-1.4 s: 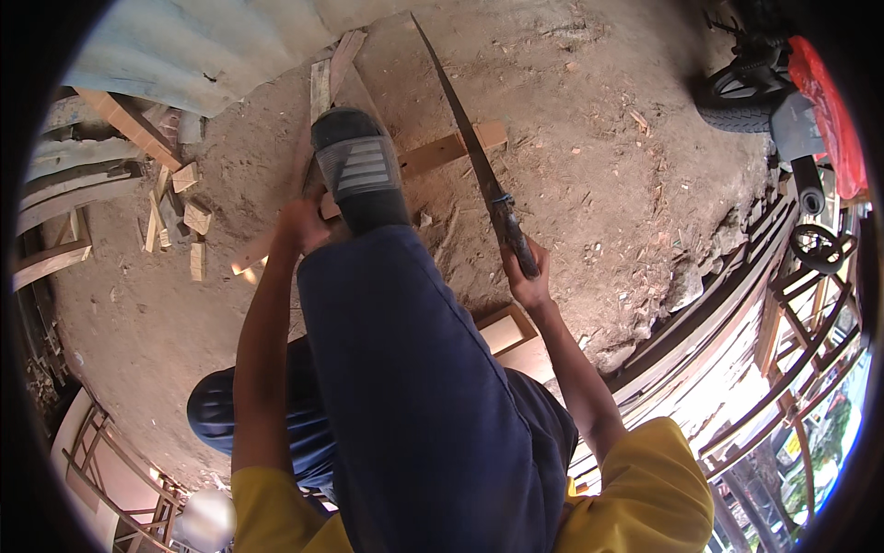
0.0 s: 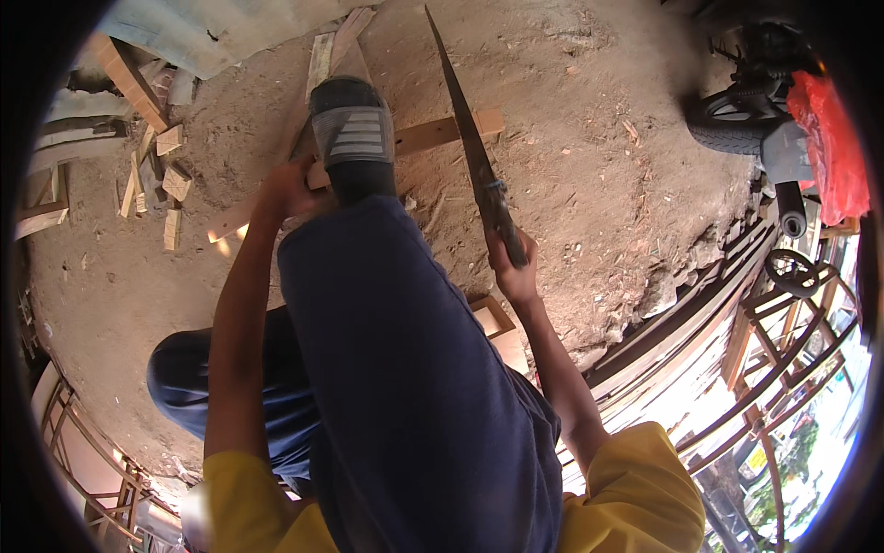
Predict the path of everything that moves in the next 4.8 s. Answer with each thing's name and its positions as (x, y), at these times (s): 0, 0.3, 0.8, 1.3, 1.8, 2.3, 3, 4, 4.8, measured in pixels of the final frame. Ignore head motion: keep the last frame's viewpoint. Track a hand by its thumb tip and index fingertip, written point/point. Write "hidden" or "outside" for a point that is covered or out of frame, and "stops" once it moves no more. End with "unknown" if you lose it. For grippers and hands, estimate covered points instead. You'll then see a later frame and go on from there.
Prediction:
hand saw with dark handle: (482, 173) (481, 174) (489, 199) (487, 188) (487, 200) (492, 212) (475, 143) (637, 182) (710, 231)
light brown wooden plank: (401, 141) (399, 141) (398, 139) (395, 140) (392, 139) (398, 133) (331, 164) (338, 152) (333, 153)
left hand: (323, 192)/(314, 160) (323, 194)/(314, 159) (326, 194)/(316, 160) (326, 190)/(319, 158) (323, 194)/(314, 159) (323, 192)/(315, 159) (327, 187)/(316, 162) (330, 179)/(316, 155) (294, 197)/(290, 181)
right hand: (490, 233)/(493, 246) (493, 240)/(495, 250) (497, 255)/(497, 263) (497, 252)/(493, 249) (501, 266)/(500, 271) (506, 283)/(504, 286) (486, 218)/(487, 229) (638, 283)/(627, 287) (666, 375)/(657, 368)

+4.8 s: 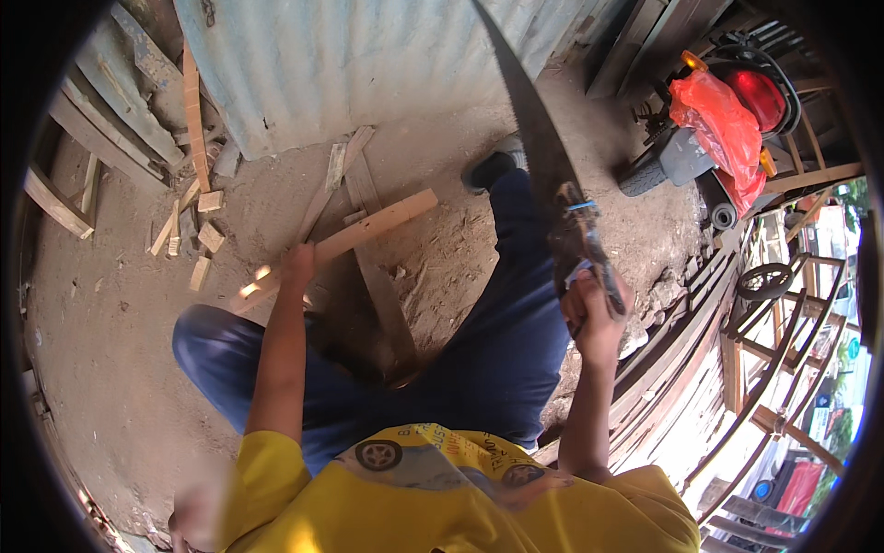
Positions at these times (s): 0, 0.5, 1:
hand saw with dark handle: (555, 173) (441, 245) (437, 241)
light brown wooden plank: (338, 242) (356, 242) (371, 204)
left hand: (309, 265)/(307, 252) (361, 266)/(350, 252) (494, 338)/(457, 420)
right hand: (583, 277)/(578, 280) (456, 294)/(463, 305) (446, 288)/(452, 298)

